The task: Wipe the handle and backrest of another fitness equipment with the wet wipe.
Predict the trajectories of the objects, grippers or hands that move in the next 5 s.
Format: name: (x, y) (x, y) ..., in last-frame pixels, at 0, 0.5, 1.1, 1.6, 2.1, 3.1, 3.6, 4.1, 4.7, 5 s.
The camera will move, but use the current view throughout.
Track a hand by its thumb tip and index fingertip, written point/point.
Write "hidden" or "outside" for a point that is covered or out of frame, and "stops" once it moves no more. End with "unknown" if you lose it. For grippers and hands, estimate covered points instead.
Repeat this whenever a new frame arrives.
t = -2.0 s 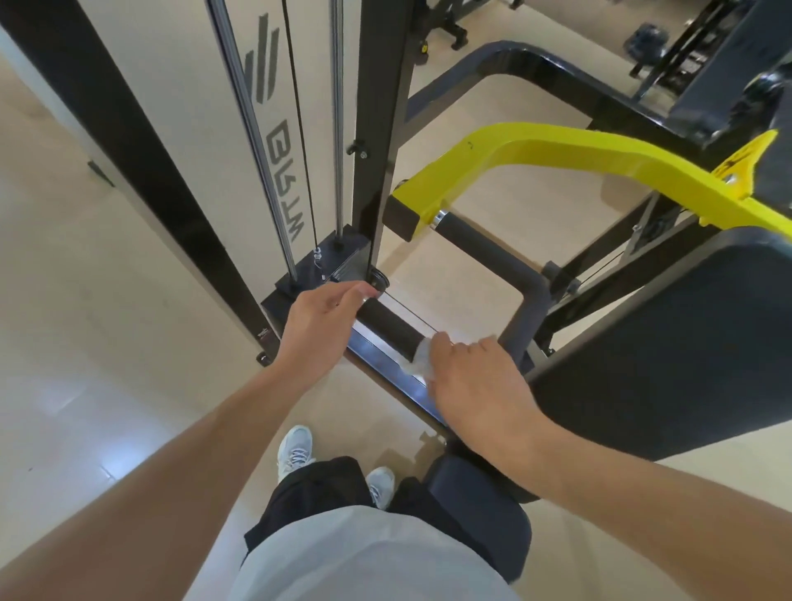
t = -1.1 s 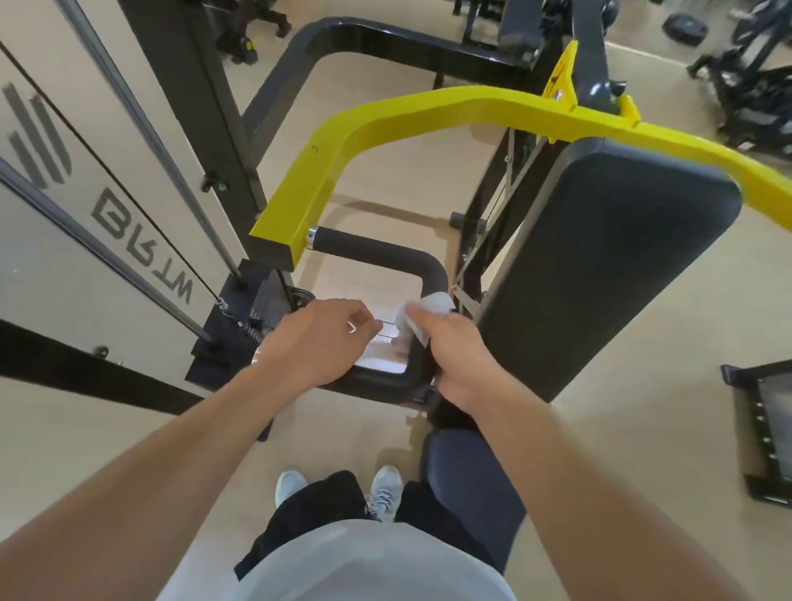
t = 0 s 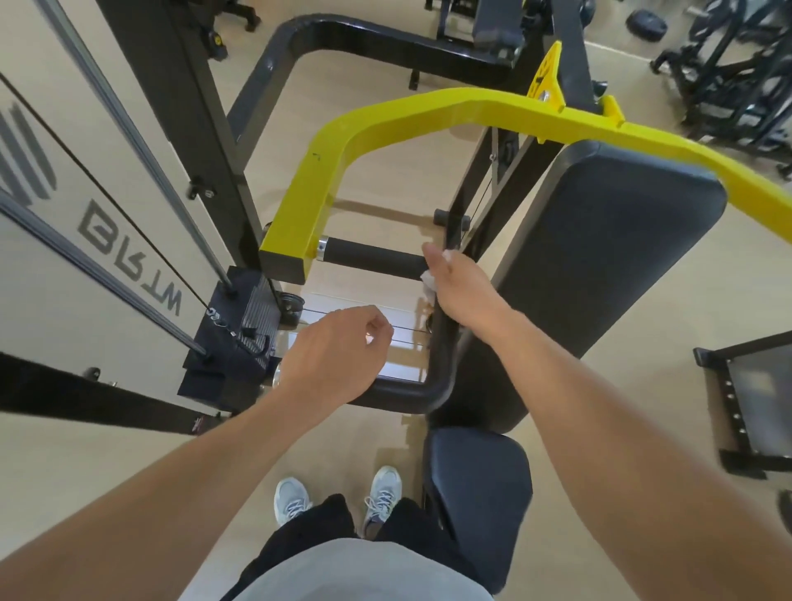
white wet wipe: (431, 279) (404, 266) (414, 265) (423, 264) (416, 261) (453, 305) (293, 378) (516, 350) (427, 385) (423, 320)
left hand: (384, 321)/(387, 324) (314, 308)/(314, 274) (319, 335)/(329, 273) (330, 318)/(336, 275) (360, 330)/(373, 321) (366, 322)/(384, 319) (239, 343)/(253, 336) (393, 323)/(393, 301) (384, 308)/(386, 322) (378, 308)/(383, 312)
right hand: (424, 250)/(422, 275) (406, 280)/(414, 267) (401, 265)/(400, 262) (396, 289)/(425, 295) (386, 287)/(410, 300) (428, 324)/(456, 283) (320, 401)/(310, 352) (528, 343)/(515, 334) (431, 353)/(456, 327) (430, 277)/(454, 260)

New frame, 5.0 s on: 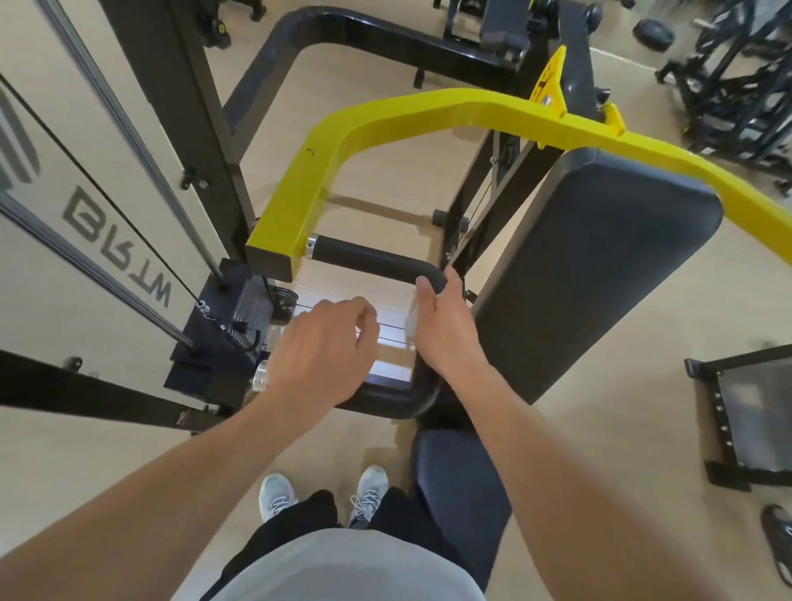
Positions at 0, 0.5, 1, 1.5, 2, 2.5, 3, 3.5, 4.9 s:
white wet wipe: (412, 323) hidden hidden hidden hidden (463, 593) outside outside outside
left hand: (365, 310)/(371, 313) (288, 303)/(295, 290) (309, 302)/(320, 300) (182, 396)/(186, 389) (262, 471)/(264, 477) outside/(460, 576) outside outside outside
right hand: (421, 281)/(446, 264) (324, 268)/(334, 229) (407, 295)/(402, 297) (259, 388)/(265, 313) (444, 386)/(386, 343) (470, 599)/(472, 595) outside outside outside

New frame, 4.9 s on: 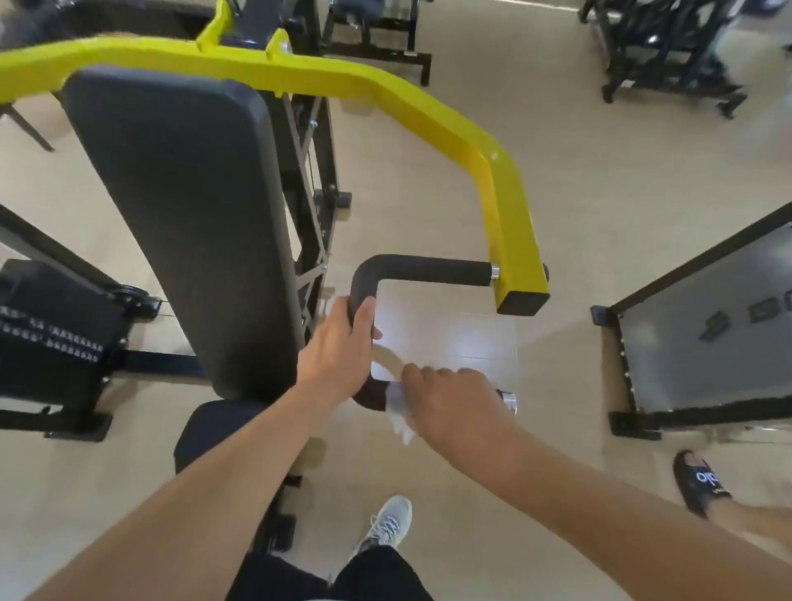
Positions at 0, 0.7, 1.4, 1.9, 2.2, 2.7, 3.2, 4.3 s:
white wet wipe: (398, 410) (436, 401) (394, 253) (335, 306) (373, 300) (427, 290) (474, 283) hidden
left hand: (368, 294)/(371, 316) (376, 290)/(379, 292) (328, 284)/(338, 289) (295, 343)/(304, 340) (284, 381)/(296, 372) (299, 345)/(311, 342) (343, 288)/(361, 295) (286, 328)/(317, 338)
right hand: (431, 426)/(432, 405) (425, 395)/(439, 367) (397, 253)/(381, 214) (308, 364)/(350, 372) (333, 286)/(359, 287) (332, 270)/(360, 277) (482, 273)/(452, 245) (317, 332)/(359, 331)

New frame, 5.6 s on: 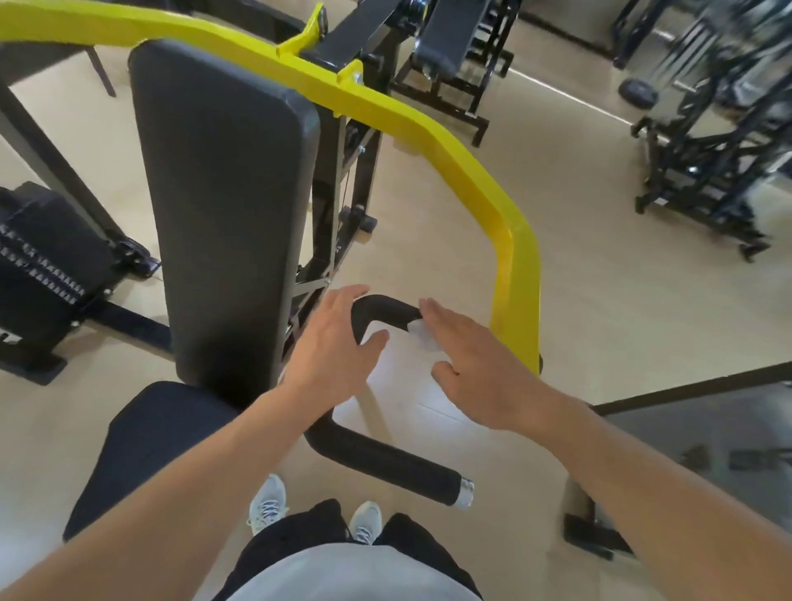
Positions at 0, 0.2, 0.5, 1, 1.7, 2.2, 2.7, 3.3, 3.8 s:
white wet wipe: (422, 332) (433, 333) (410, 323) (440, 322) (405, 344) (434, 320) (380, 306) hidden hidden
left hand: (389, 327)/(369, 283) (404, 329)/(401, 306) (423, 332)/(415, 310) (380, 297)/(396, 317) (407, 303)/(415, 316) (367, 314)/(355, 282) (321, 322)/(320, 312) (236, 389)/(261, 388) (232, 418)/(261, 415)
right hand: (436, 357)/(422, 306) (433, 331)/(436, 285) (434, 315)/(419, 324) (465, 297)/(458, 308) (395, 340)/(398, 346) (439, 339)/(448, 344) (378, 315)/(390, 309) (276, 430)/(318, 434) (293, 472)/(326, 455)

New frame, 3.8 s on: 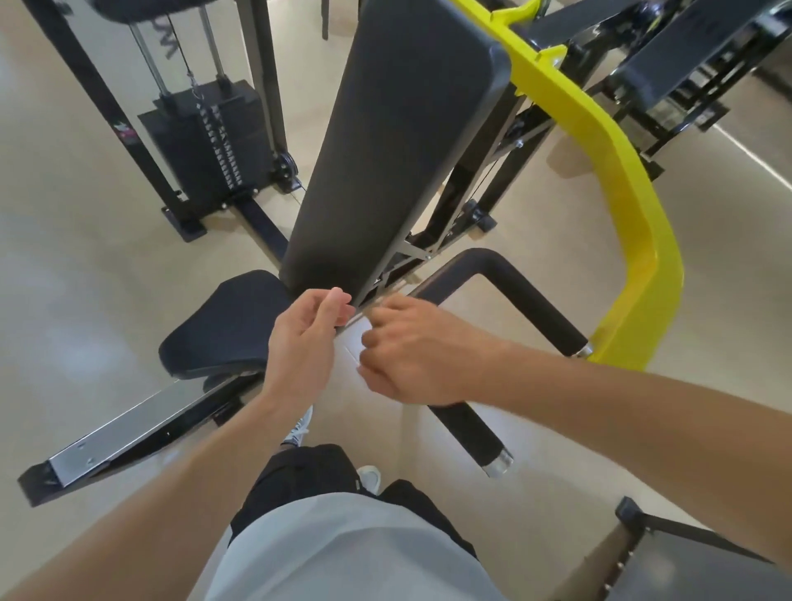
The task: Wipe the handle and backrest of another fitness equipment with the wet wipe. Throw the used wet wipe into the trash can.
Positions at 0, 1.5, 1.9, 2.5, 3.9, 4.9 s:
white wet wipe: hidden (429, 257) (521, 288) (544, 313) outside hidden
left hand: (332, 288)/(352, 299) (414, 241)/(430, 258) (442, 289)/(441, 264) (412, 315)/(414, 298) outside unknown
right hand: (359, 355)/(387, 363) (448, 253)/(441, 268) (529, 310)/(531, 320) (540, 322)/(548, 312) outside outside

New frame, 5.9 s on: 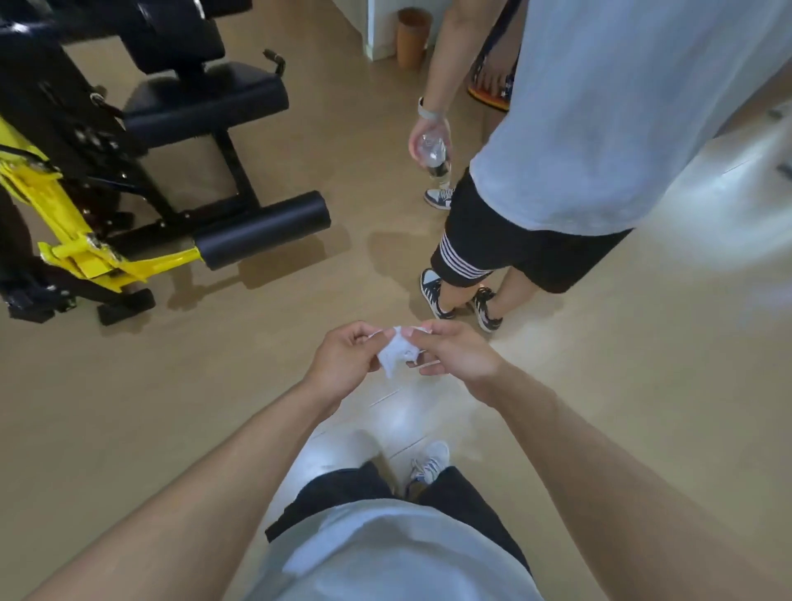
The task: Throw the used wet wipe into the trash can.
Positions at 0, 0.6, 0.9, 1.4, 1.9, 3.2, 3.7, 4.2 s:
white wet wipe: (397, 349) (379, 189) (381, 124) (433, 50) (436, 13) outside outside outside
left hand: (391, 331)/(387, 344) (367, 176)/(365, 188) (369, 109)/(368, 125) (412, 41)/(410, 47) outside outside outside outside
right hand: (403, 331)/(404, 344) (379, 163)/(383, 187) (376, 108)/(383, 108) (435, 33)/(435, 37) outside/(441, 3) outside outside outside

